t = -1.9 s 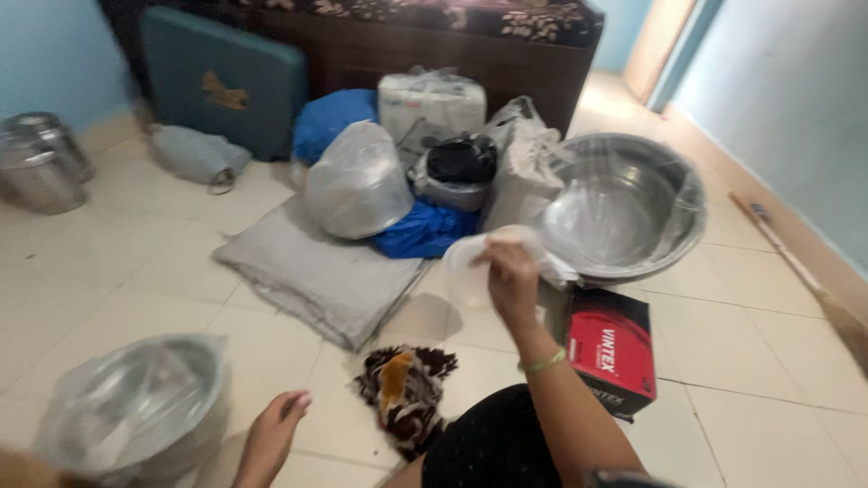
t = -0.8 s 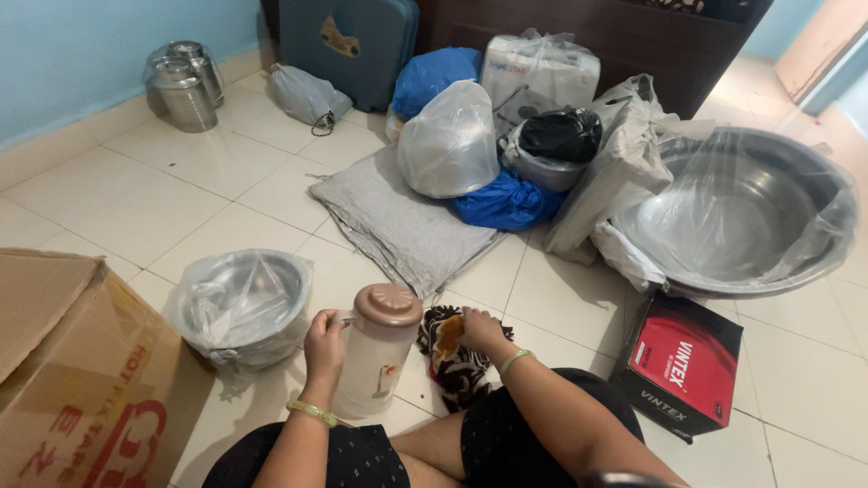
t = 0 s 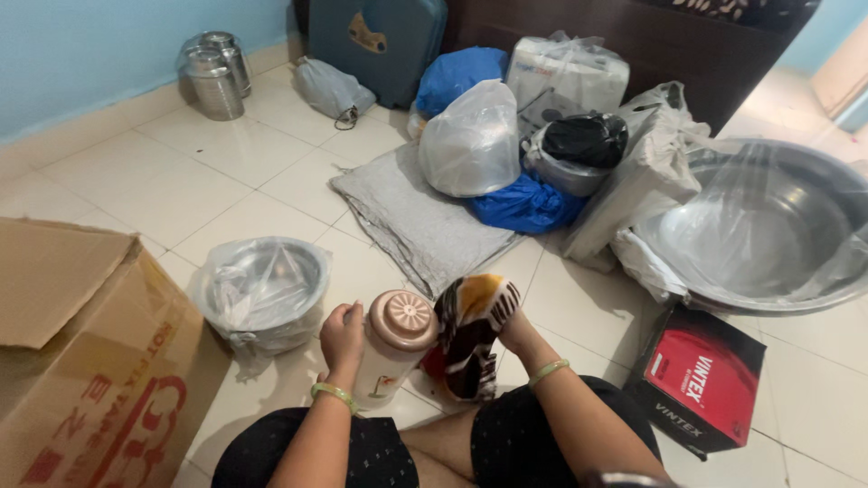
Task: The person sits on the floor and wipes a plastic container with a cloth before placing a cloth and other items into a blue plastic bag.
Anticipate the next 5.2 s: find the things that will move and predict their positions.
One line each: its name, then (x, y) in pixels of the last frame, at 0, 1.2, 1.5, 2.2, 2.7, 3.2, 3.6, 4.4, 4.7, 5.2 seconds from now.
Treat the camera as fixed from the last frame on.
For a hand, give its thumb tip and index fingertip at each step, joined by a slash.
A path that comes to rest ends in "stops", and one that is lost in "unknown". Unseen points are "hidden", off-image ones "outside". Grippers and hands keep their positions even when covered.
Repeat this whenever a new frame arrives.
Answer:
clear plastic jug with brown lid: (393, 346) (415, 364) (421, 369) hidden hidden hidden (436, 355) stops
brown, red and white patterned cloth: (472, 332) (434, 366) (428, 357) (431, 367) (435, 359) (436, 362) (447, 363) (451, 337) (467, 361) (487, 364)
left hand: (359, 302)/(358, 312) (412, 300)/(412, 305) (406, 296)/(405, 299) (424, 300)/(423, 304) (411, 293)/(410, 309) (415, 301)/(413, 309) (399, 300)/(402, 309) (391, 297)/(393, 306) stops
right hand: (499, 289)/(475, 293) (438, 396)/(423, 361) (416, 353)/(428, 321) (445, 392)/(425, 369) (435, 342)/(451, 323) (445, 398)/(427, 373) (463, 338)/(471, 326) (427, 338)/(438, 303) (443, 328)/(444, 304) (446, 314)/(441, 301)

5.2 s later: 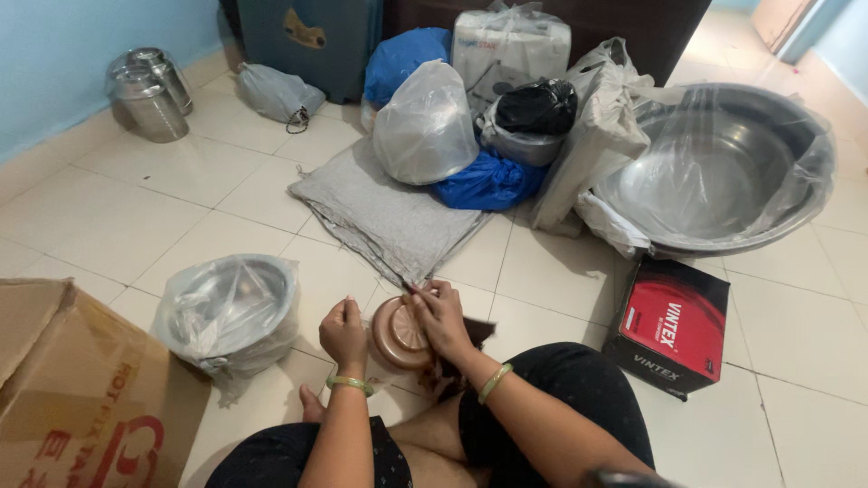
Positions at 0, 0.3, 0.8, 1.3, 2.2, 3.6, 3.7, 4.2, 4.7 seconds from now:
clear plastic jug with brown lid: (400, 347) (399, 347) (404, 346) (386, 338) (384, 339) (441, 318) (433, 324) (403, 347) (402, 322)
brown, red and white patterned cloth: (454, 350) (446, 332) (442, 351) (439, 346) (449, 353) (475, 360) (475, 360) (446, 390) (435, 374)
left hand: (350, 297)/(358, 308) (355, 296)/(363, 310) (357, 300)/(361, 310) (322, 314)/(336, 328) (321, 315)/(338, 323) (387, 288)/(402, 294) (372, 282)/(384, 292) (368, 309)/(344, 309) (424, 324)/(364, 291)
right hand: (409, 306)/(402, 294) (394, 333)/(386, 308) (410, 308)/(411, 298) (430, 293)/(424, 285) (402, 342)/(398, 325) (470, 260)/(447, 270) (462, 268)/(439, 281) (432, 296)/(409, 311) (453, 295)/(442, 283)

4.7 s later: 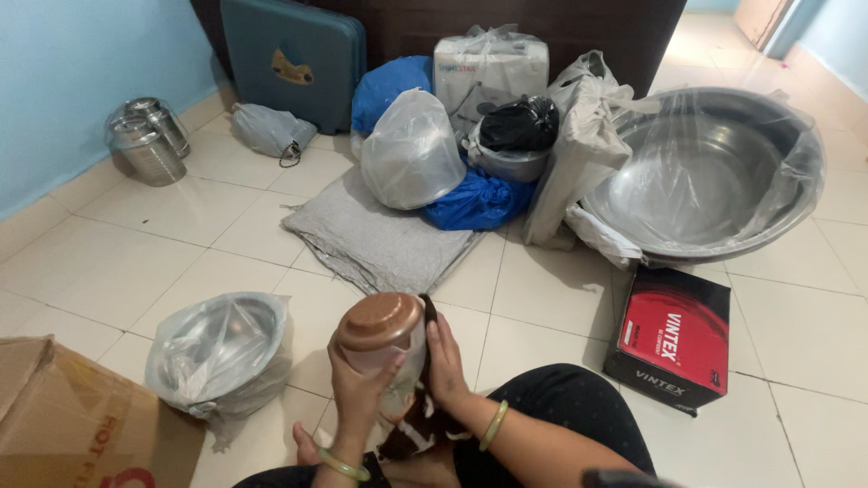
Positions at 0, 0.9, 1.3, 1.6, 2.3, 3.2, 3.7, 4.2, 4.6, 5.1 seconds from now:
clear plastic jug with brown lid: (384, 355) (344, 376) (375, 365) (372, 363) (355, 353) (382, 365) (371, 340) (401, 349) (398, 348) (406, 351)
brown, red and white patterned cloth: (423, 407) (422, 355) (434, 356) (441, 342) (424, 380) (438, 373) (443, 348) (446, 375) (452, 359) (449, 371)
left hand: (405, 357)/(345, 325) (274, 360)/(307, 318) (342, 342)/(348, 320) (368, 352)/(341, 317) (354, 357)/(302, 327) (396, 379)/(332, 308) (392, 379)/(304, 311) (419, 398)/(345, 316) (423, 395)/(337, 322) (421, 402)/(352, 326)
right hand: (436, 323)/(427, 310) (433, 314)/(403, 322) (424, 310)/(421, 311) (454, 285)/(436, 278) (411, 334)/(407, 336) (439, 310)/(428, 302) (473, 286)/(447, 280) (439, 304)/(432, 295) (469, 283)/(448, 279) (443, 301)/(440, 283)

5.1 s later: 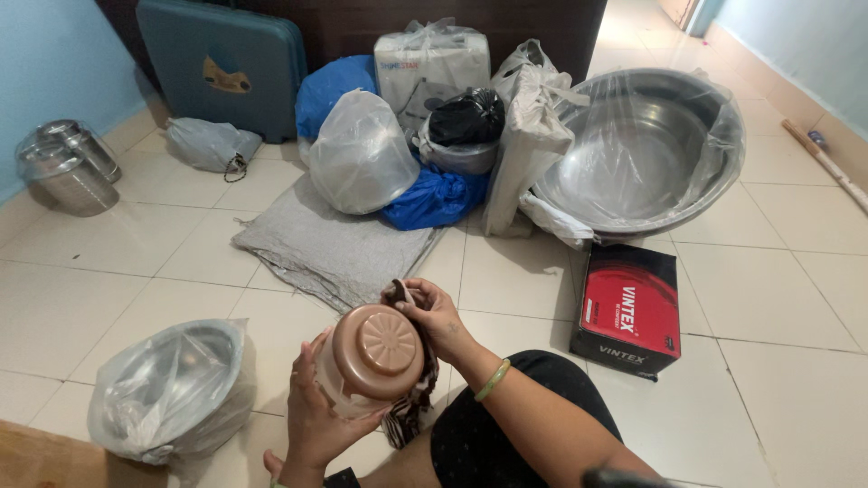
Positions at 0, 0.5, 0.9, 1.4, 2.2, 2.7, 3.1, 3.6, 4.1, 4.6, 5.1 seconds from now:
clear plastic jug with brown lid: (369, 359) (350, 358) (217, 370) (186, 443) (156, 418) (167, 398) stops
brown, red and white patterned cloth: (414, 373) (409, 356) (380, 383) (379, 389) (374, 380) (431, 333) (501, 272) (538, 253) (512, 241) (508, 248) (495, 247)
grey woven sack: (332, 247) (332, 247) (332, 247) (332, 247) (332, 247) (332, 247) (332, 247) (332, 247) (346, 238) (362, 292) (340, 283)
large steel pot in translucent bag: (362, 155) (362, 155) (362, 155) (362, 155) (362, 155) (362, 155) (362, 155) (362, 155) (362, 155) (373, 189) (370, 201)
crumpled blue plastic bag: (434, 199) (434, 199) (434, 199) (434, 199) (434, 199) (434, 199) (434, 199) (434, 199) (434, 199) (448, 216) (435, 218)
left hand: (387, 409)/(302, 342) (382, 404)/(276, 348) (248, 372)/(138, 380) (218, 441)/(73, 439) (198, 429)/(166, 441) (267, 431)/(255, 430) (320, 400)/(301, 390) (412, 323)/(391, 309) (374, 308)/(376, 307) (411, 375)/(412, 376) (396, 281)/(413, 282)
right hand: (400, 303)/(396, 286) (420, 284)/(400, 275) (371, 329)/(365, 321) (363, 342)/(355, 339) (376, 323)/(367, 315) (458, 263)/(441, 269) (519, 244)/(507, 236) (555, 228)/(547, 217) (532, 223)/(521, 214) (522, 227)/(510, 217) (512, 222)/(502, 216)

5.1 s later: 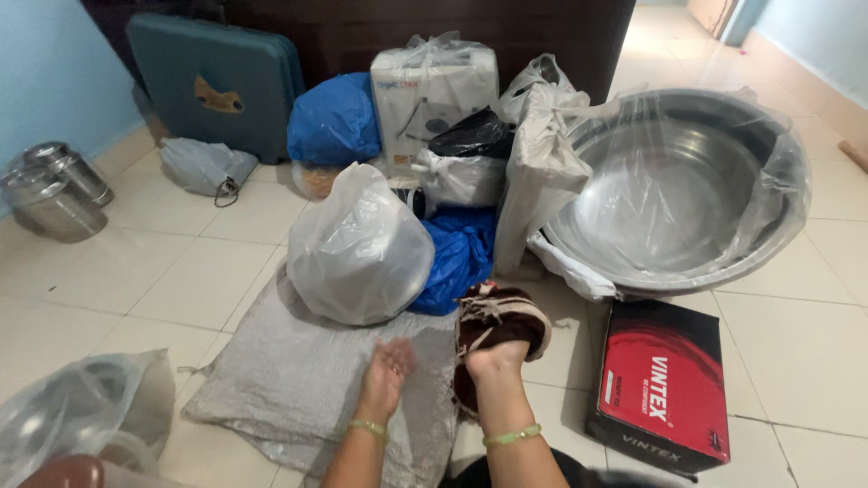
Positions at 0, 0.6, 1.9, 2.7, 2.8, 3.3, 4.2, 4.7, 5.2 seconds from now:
brown, red and white patterned cloth: (498, 329) (500, 323) (403, 390) (360, 429) (354, 432) (349, 432) (335, 451) (364, 471) (327, 472)
large steel pot in translucent bag: (359, 248) (356, 290) outside outside outside outside outside outside outside
left hand: (384, 344)/(405, 344) (341, 322)/(359, 310) (218, 459)/(172, 436) (248, 453)/(244, 464) (247, 454)/(246, 461) (237, 453)/(237, 468) (230, 487)/(138, 444) (192, 450)/(200, 484) (207, 454)/(213, 487)
right hand: (519, 298)/(508, 291) (518, 292)/(504, 286) (387, 374)/(376, 366) (340, 405)/(331, 391) (336, 416)/(325, 400) (339, 445)/(322, 439) (319, 429)/(323, 421) (324, 409)/(330, 395) (295, 463)/(291, 461)

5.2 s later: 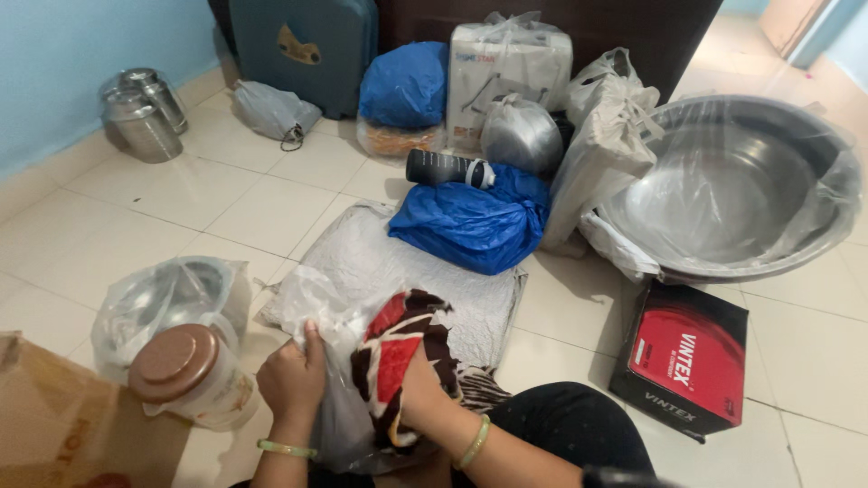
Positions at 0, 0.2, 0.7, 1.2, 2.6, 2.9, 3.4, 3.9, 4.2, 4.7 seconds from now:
brown, red and white patterned cloth: (400, 363) (421, 368) (395, 359) (439, 376) (432, 367) (407, 352) (438, 372) (424, 359) (426, 354) (405, 359)
large steel pot in translucent bag: (342, 373) (356, 372) (338, 371) (362, 370) (354, 365) (345, 391) (359, 376) (348, 365) (336, 346) (334, 342)
left hand: (316, 324)/(311, 355) (310, 323)/(307, 364) (317, 321)/(311, 358) (295, 327)/(290, 358) (310, 326)/(305, 342) (328, 331)/(317, 348) (330, 341)/(314, 351) (314, 332)/(303, 351) (278, 318)/(273, 355) (292, 314)/(292, 354)
right hand: (376, 351)/(370, 350) (400, 335)/(404, 325) (365, 379)/(372, 346) (423, 334)/(425, 331) (414, 322)/(415, 308) (382, 343)/(376, 335) (412, 317)/(415, 301) (402, 327)/(407, 315) (393, 341)/(399, 330) (360, 380)/(363, 362)

